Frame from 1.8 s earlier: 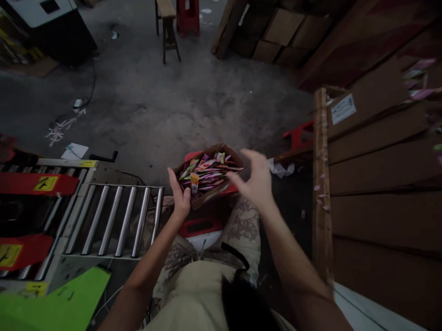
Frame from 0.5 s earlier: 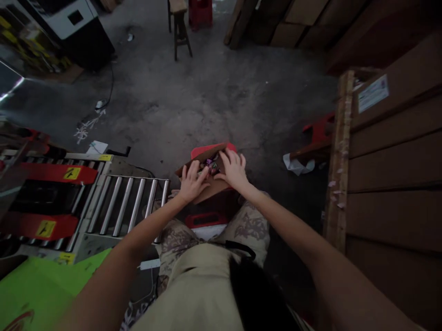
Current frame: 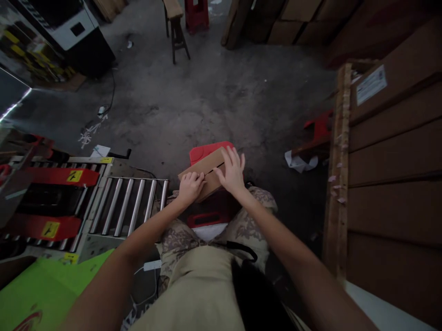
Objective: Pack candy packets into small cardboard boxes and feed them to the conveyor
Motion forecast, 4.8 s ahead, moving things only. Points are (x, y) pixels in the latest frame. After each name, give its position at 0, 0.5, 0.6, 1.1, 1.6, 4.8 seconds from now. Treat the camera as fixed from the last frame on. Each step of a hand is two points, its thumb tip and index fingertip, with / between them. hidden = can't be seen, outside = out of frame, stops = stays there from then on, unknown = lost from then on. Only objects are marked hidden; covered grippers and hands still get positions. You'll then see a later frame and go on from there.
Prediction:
small cardboard box of candy packets: (209, 173) (221, 193) (224, 195) (185, 197) (128, 209) hidden
left hand: (205, 181)/(205, 175) (205, 183)/(208, 194) (206, 186)/(210, 197) (160, 203)/(172, 201) (110, 222)/(118, 215) (194, 173)/(205, 176)
right hand: (213, 168)/(219, 152) (224, 203)/(224, 184) (229, 203)/(228, 187) (186, 200)/(191, 170) (112, 218)/(102, 199) (231, 192)/(230, 193)

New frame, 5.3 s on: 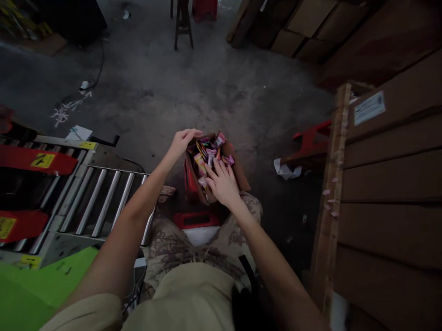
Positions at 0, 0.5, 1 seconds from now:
left hand: (194, 127)/(201, 133) (214, 138)/(209, 144) (220, 151)/(224, 151)
right hand: (205, 182)/(202, 167) (223, 176)/(209, 167) (231, 159)/(233, 150)

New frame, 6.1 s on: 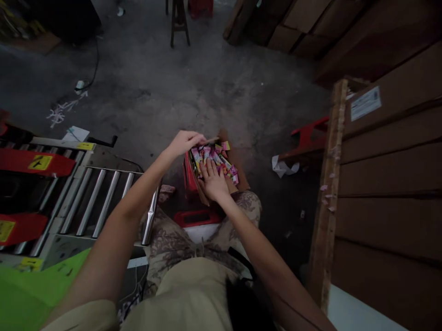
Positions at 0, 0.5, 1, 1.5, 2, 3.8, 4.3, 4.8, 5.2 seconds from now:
small cardboard box of candy packets: (217, 168) (215, 166) (211, 167) (225, 181) (93, 228) hidden hidden hidden hidden
small cardboard box of candy packets: hidden hidden hidden hidden hidden outside (281, 260) (207, 169) (209, 166)
left hand: (204, 136)/(205, 141) (211, 137)/(209, 137) (182, 135)/(186, 129) (201, 183)/(213, 186) (89, 248)/(63, 237) (326, 306)/outside unknown
right hand: (200, 177)/(202, 161) (221, 172)/(210, 164) (192, 184)/(211, 160) (240, 185)/(248, 170) (109, 241)/(88, 211) unknown

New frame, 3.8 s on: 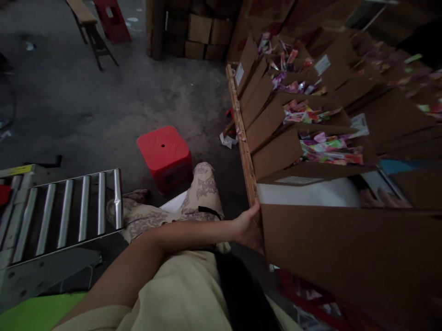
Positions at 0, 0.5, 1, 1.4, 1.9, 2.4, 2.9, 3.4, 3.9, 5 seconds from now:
small cardboard box of candy packets: (352, 257) (218, 181) (158, 146) (155, 141) (161, 145) (160, 142) (167, 143) (168, 146) (168, 147) (174, 143)

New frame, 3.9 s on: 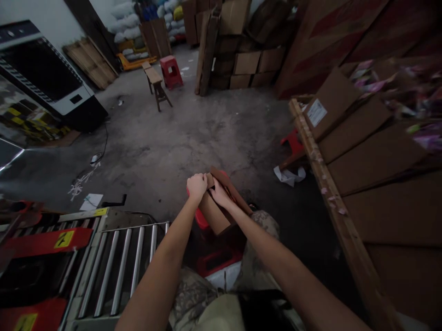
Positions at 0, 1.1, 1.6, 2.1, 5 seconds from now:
small cardboard box of candy packets: (220, 201) (228, 198) (194, 221) (94, 303) hidden
right hand: (212, 188)/(211, 176) (234, 197)/(240, 179) (206, 233)/(209, 198) outside/(101, 277) (234, 223)/(232, 228)

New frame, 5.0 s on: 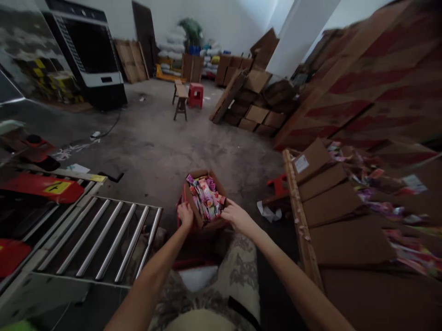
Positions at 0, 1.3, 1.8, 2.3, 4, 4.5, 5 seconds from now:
small cardboard box of candy packets: (205, 200) (214, 200) (205, 209) (102, 238) hidden hidden hidden
small cardboard box of candy packets: hidden hidden hidden hidden outside (384, 301) (208, 195)
left hand: (191, 199)/(192, 200) (207, 175)/(203, 175) unknown
right hand: (229, 218)/(225, 222) (216, 194)/(229, 184) (214, 225)/(223, 200) (122, 259)/(113, 221) unknown

